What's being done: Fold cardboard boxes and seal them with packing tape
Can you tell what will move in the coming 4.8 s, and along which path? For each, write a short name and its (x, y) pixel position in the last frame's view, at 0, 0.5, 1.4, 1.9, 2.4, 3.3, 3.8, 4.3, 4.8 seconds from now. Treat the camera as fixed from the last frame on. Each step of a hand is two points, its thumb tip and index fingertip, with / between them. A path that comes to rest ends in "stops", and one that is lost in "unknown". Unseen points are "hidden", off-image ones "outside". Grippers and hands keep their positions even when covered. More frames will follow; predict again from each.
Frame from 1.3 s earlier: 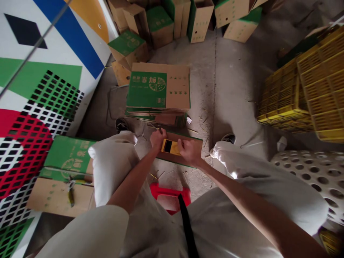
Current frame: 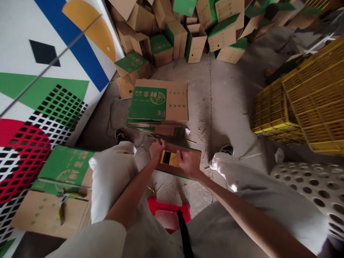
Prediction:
yellow packing tape dispenser: (171, 158) (170, 159) (170, 158) (171, 158) (173, 158) (183, 159) (182, 159) stops
left hand: (161, 140)/(160, 144) (161, 140)/(160, 144) (161, 140)/(159, 145) (161, 139)/(159, 145) (161, 139)/(159, 145) (161, 139)/(159, 145) (168, 141)/(168, 138) (172, 142)/(172, 145) (171, 142)/(172, 145)
right hand: (178, 151)/(181, 159) (178, 151)/(181, 159) (175, 152)/(181, 159) (170, 158)/(183, 160) (172, 158)/(184, 160) (185, 158)/(194, 161) stops

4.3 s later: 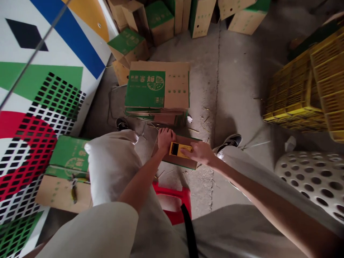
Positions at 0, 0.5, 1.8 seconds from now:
yellow packing tape dispenser: (180, 150) (180, 151) (194, 156)
right hand: (180, 149)/(192, 150) (183, 149)/(192, 151) (196, 155)/(205, 158)

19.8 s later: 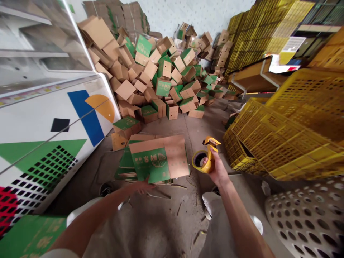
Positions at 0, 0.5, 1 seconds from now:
flattened green and brown cardboard box: (160, 158) (164, 172) (164, 172)
left hand: (157, 187)/(153, 185) (161, 173)/(158, 177) (152, 161)/(150, 151)
right hand: (209, 146)/(208, 152) (217, 148)/(215, 154) (215, 148)/(213, 154)

